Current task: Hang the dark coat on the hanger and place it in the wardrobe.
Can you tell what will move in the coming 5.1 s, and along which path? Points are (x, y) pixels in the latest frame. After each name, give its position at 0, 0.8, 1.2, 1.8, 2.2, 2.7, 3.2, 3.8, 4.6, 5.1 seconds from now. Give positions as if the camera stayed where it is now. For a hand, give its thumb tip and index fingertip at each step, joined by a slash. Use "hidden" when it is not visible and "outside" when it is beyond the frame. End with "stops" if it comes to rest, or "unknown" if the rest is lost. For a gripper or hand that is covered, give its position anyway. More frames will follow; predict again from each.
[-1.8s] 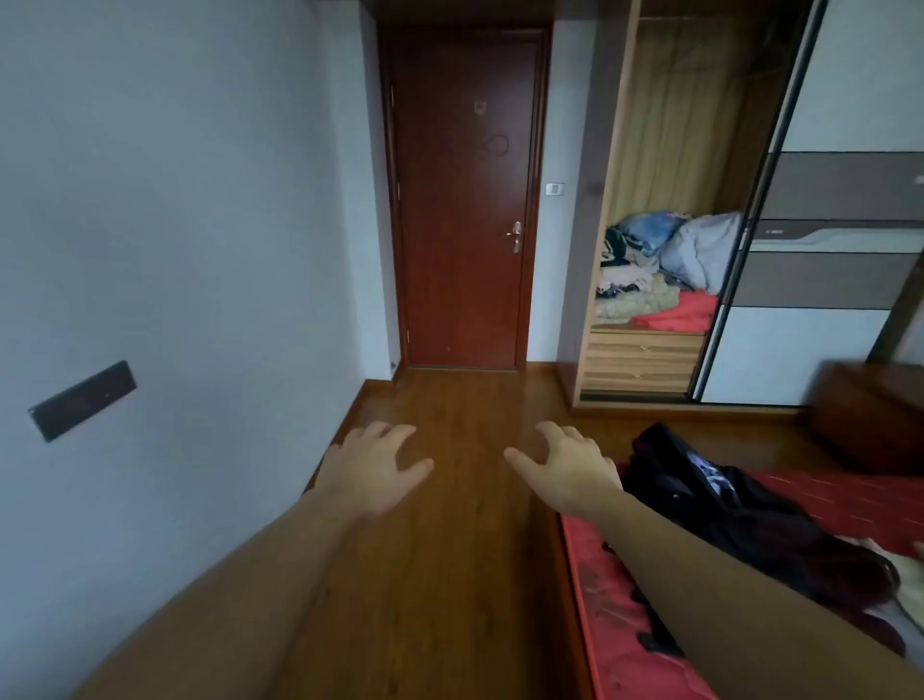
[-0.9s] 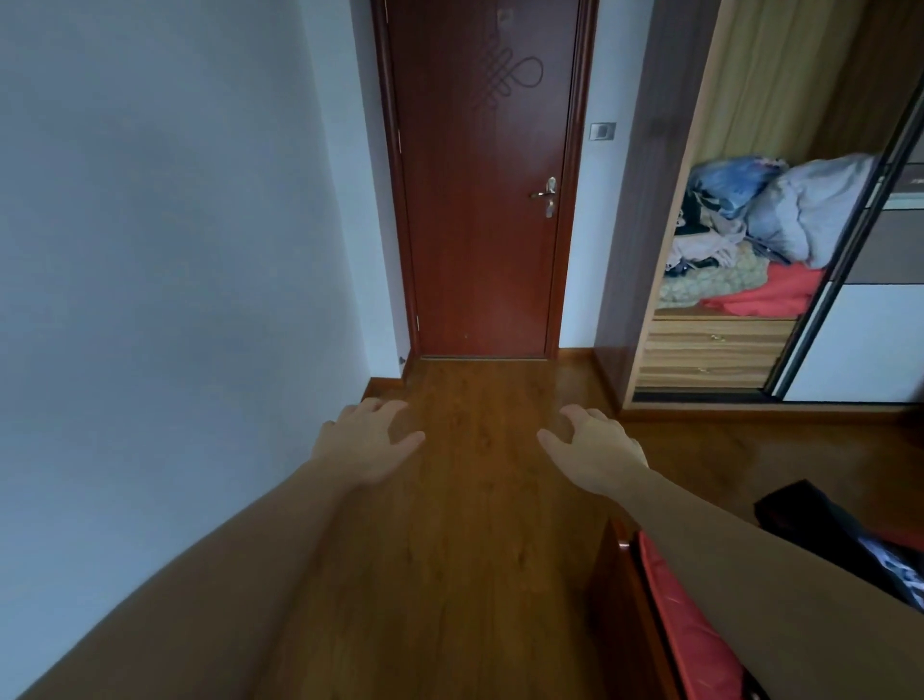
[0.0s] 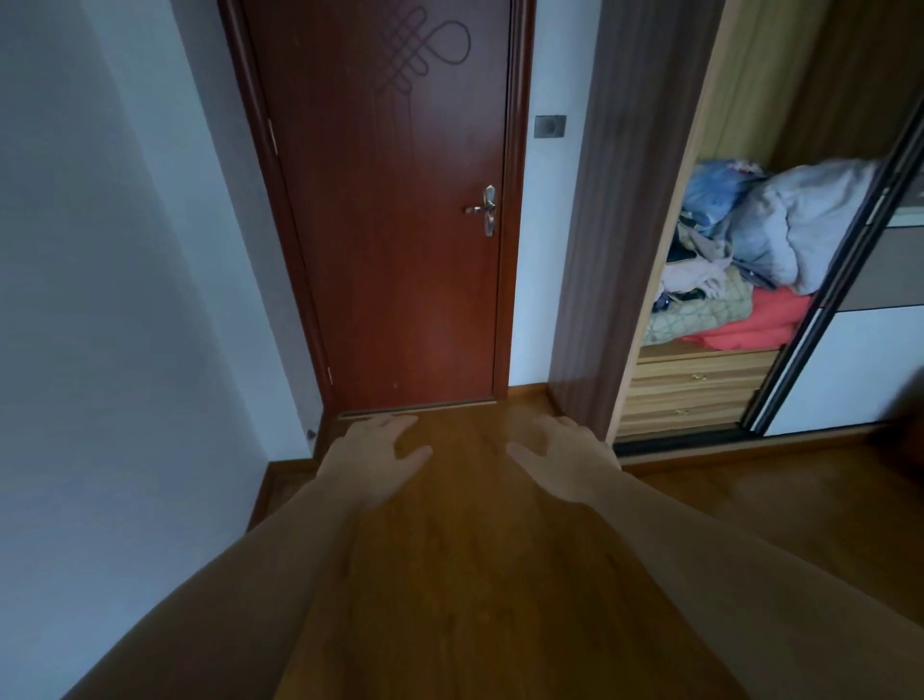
left hand: (432, 441)/(416, 410) (568, 294)/(560, 286) (823, 334)/(825, 330) outside outside outside outside outside outside outside
right hand: (506, 436)/(531, 414) (582, 303)/(592, 307) (836, 352)/(873, 371) outside outside outside outside outside outside outside

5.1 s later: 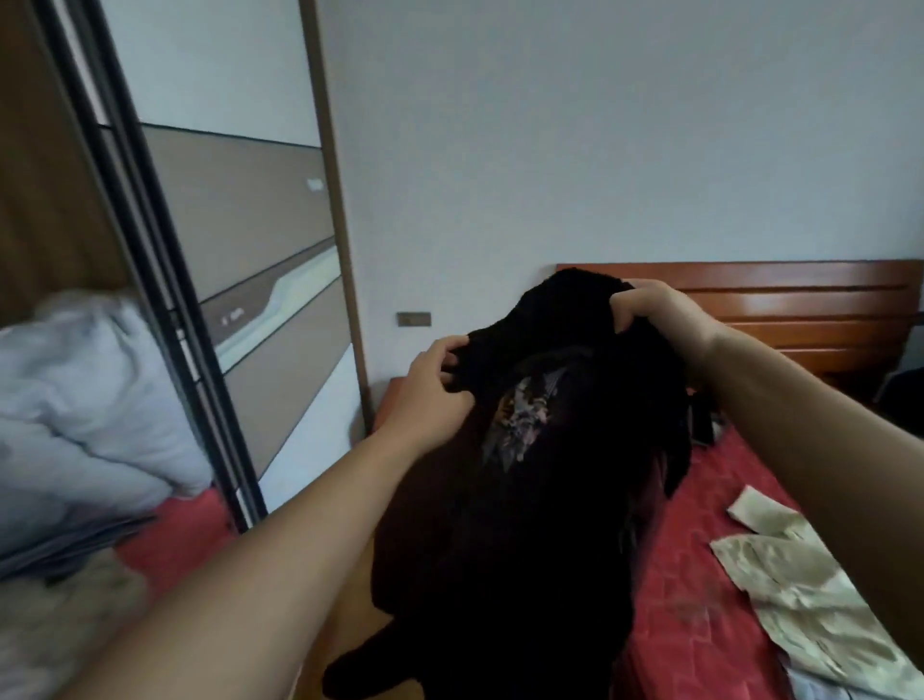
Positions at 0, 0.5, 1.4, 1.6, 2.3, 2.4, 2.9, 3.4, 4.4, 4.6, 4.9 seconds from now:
maroon coat with black collar: (527, 483) (410, 440) (127, 450) (6, 418) outside outside outside outside outside outside outside
left hand: (473, 398)/(471, 343) (336, 380)/(320, 389) outside/(1, 242) outside outside outside outside outside outside outside outside
right hand: (618, 332)/(625, 315) (459, 292)/(441, 280) (119, 283)/(127, 295) outside outside outside outside outside outside outside outside

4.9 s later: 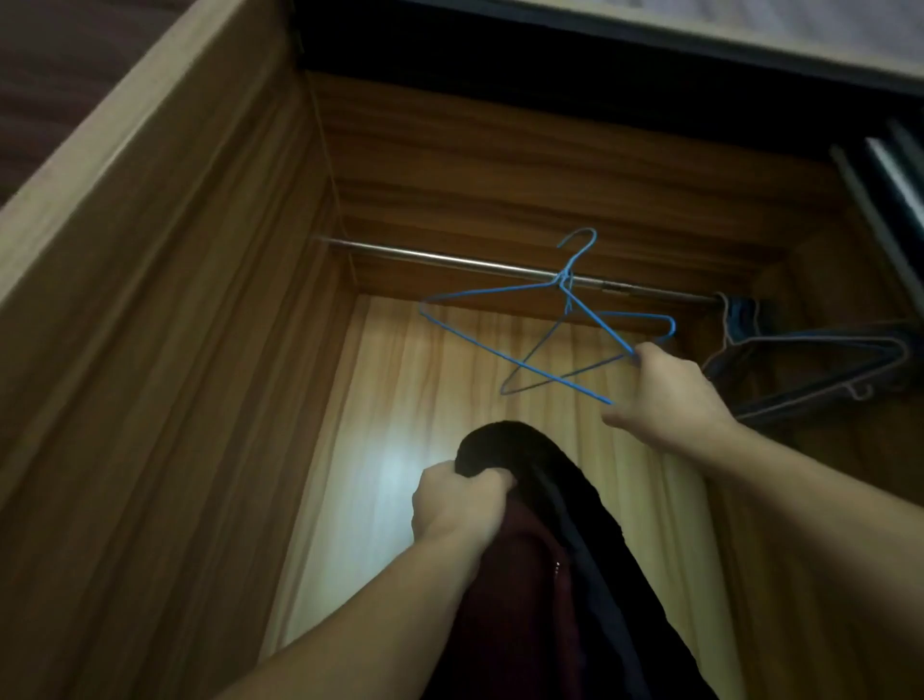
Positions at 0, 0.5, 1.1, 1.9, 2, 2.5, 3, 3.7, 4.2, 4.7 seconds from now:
maroon coat with black collar: (556, 577) outside hidden hidden hidden hidden hidden hidden hidden hidden
blue wire hanger: (541, 329) (697, 277) hidden hidden hidden hidden hidden hidden hidden hidden
left hand: (508, 473)/(495, 477) (756, 452)/(672, 452) unknown
right hand: (599, 413)/(631, 367) (871, 489)/(905, 417) unknown

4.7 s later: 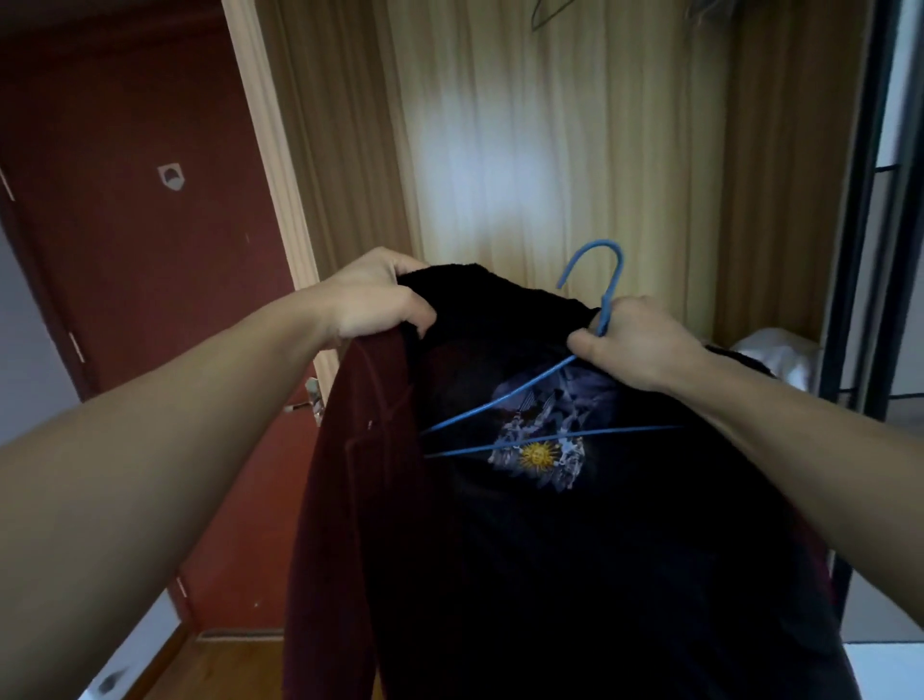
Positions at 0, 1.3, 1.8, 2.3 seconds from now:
maroon coat with black collar: (541, 498) (555, 522) (585, 510) (610, 529)
blue wire hanger: (570, 393) (535, 403) (541, 358) (546, 374)
left hand: (422, 336)/(451, 316) (528, 381)/(519, 352) (526, 308)/(537, 276) (533, 318)/(536, 294)
right hand: (572, 335)/(613, 353) (532, 349)/(536, 330) (579, 345)/(587, 312) (608, 356)/(613, 334)

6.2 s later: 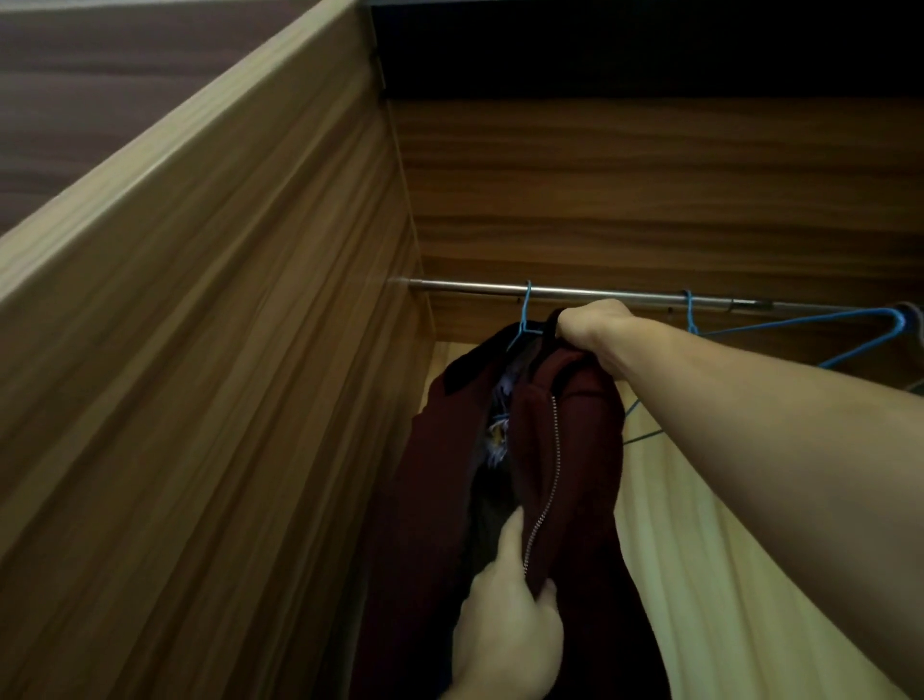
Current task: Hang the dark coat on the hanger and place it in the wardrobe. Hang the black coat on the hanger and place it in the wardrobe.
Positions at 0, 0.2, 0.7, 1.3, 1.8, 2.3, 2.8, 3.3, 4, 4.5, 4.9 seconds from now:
maroon coat with black collar: hidden (519, 514) (499, 522) (441, 501) (442, 559) (471, 664) (407, 608) (381, 693) hidden hidden hidden
blue wire hanger: hidden (525, 337) (522, 322) (484, 286) (476, 287) (476, 287) (476, 287) (476, 287) hidden hidden hidden

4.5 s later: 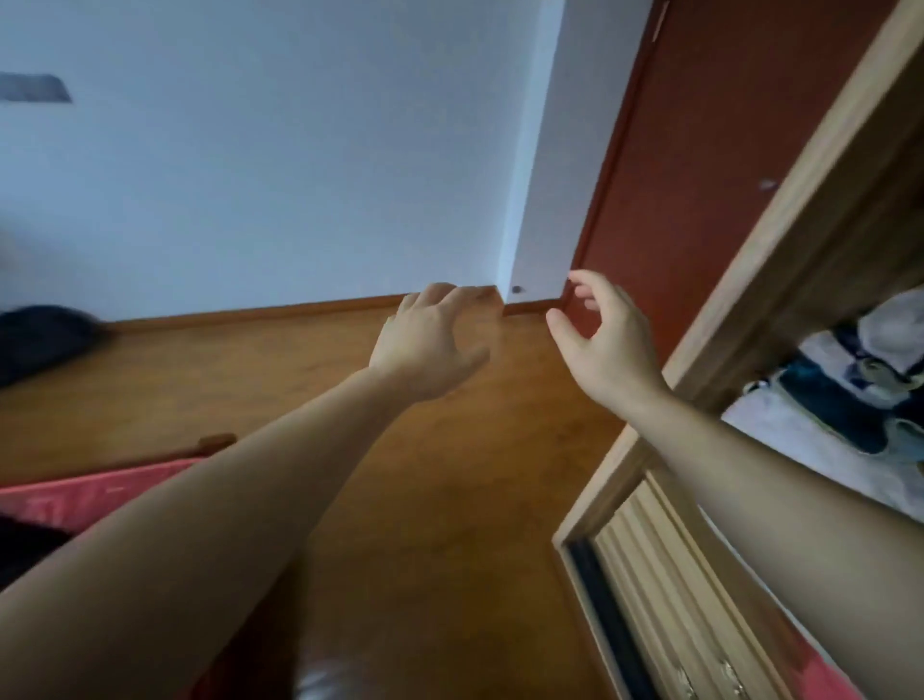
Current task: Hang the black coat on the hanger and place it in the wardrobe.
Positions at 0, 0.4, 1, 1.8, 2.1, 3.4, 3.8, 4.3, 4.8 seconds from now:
black coat: (26, 546) (26, 546) (26, 546) (26, 546) (26, 546) outside hidden outside outside
left hand: (486, 340)/(478, 280) (220, 401)/(209, 350) outside outside outside outside unknown
right hand: (553, 308)/(568, 272) (275, 371)/(284, 338) (83, 470)/(84, 437) outside outside outside unknown

